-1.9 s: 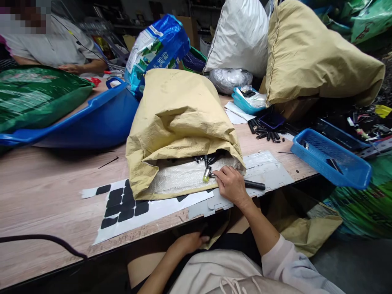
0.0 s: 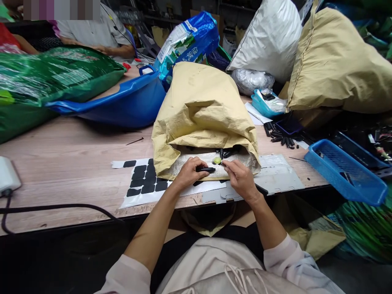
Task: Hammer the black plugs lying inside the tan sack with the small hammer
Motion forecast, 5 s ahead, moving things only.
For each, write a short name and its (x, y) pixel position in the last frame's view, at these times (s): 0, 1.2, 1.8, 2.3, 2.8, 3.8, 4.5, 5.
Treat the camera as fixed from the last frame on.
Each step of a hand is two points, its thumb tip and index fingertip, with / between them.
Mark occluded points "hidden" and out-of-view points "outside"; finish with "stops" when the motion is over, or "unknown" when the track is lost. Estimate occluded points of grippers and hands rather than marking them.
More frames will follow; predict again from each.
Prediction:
left hand: (208, 173)/(207, 169) (208, 172)/(207, 169) (207, 165)/(205, 171) (208, 167)/(206, 171) (208, 168)/(206, 171) (208, 171)/(206, 170) stops
right hand: (227, 167)/(220, 161) (233, 168)/(227, 166) stops

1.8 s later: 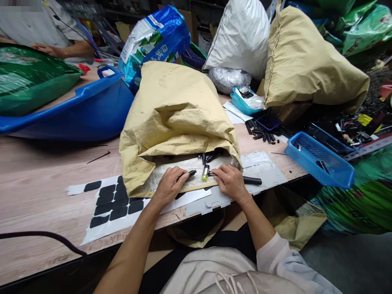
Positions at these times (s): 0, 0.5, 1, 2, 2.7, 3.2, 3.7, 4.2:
black plug: (189, 175) (189, 176) (188, 176) (189, 178) (189, 178) (189, 179) (206, 237) hidden
left hand: (188, 173)/(188, 179) (190, 175)/(189, 179) (190, 176)/(189, 179) (191, 179)/(189, 179) (191, 180)/(189, 178) (191, 179)/(189, 178) (208, 243)/(208, 240) unknown

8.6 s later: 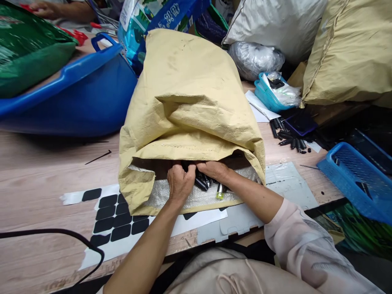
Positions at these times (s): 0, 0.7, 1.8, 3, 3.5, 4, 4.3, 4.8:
bunch of black plugs: (201, 180) (201, 179) (201, 179) (201, 179) (201, 179) (201, 179) (201, 178) (197, 172)
left hand: (190, 165)/(189, 173) (191, 164)/(189, 174) (191, 164)/(187, 175) (191, 164)/(189, 175) (191, 164)/(188, 174) (191, 163)/(190, 173) (189, 162)/(191, 172) (181, 158)/(181, 158)
right hand: (205, 163)/(198, 166) (202, 165)/(184, 167) (202, 167)/(184, 172) (203, 162)/(204, 158) (202, 167)/(196, 167) (201, 167)/(194, 167) (193, 162)/(188, 164) (197, 163)/(197, 165)

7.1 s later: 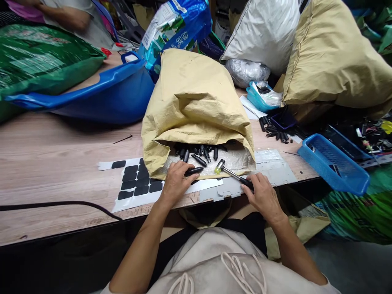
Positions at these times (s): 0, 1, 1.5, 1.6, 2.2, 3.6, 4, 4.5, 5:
small hammer with yellow tip and black handle: (236, 176) (225, 177) (222, 179) (223, 179) (239, 172) (241, 173) (242, 172) (239, 172) (238, 172)
black plug: (194, 171) (205, 172) (203, 172) (204, 172) (205, 172) hidden hidden hidden hidden
black plug: (199, 160) (199, 160) (199, 160) (199, 160) (199, 160) (199, 160) (213, 170) stops
left hand: (197, 174)/(196, 170) (206, 175)/(206, 170) (205, 175)/(205, 171) (205, 175)/(205, 171) (205, 175)/(204, 171) (204, 176)/(208, 173) (206, 172)/(206, 171) stops
right hand: (244, 184)/(245, 180) (232, 188)/(227, 176) (231, 191)/(223, 178) (232, 191)/(225, 177) (247, 182)/(242, 172) (244, 182)/(240, 172) (244, 183)/(240, 172) (242, 182)/(240, 172) (241, 181)/(240, 173)

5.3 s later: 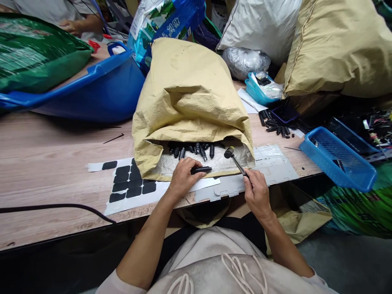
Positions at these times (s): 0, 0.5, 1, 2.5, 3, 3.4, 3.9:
small hammer with yellow tip and black handle: (241, 169) (221, 177) (224, 176) (239, 171) stops
right hand: (245, 177)/(240, 169) (230, 187)/(221, 174) (232, 186)/(222, 173) (244, 178)/(239, 167) stops

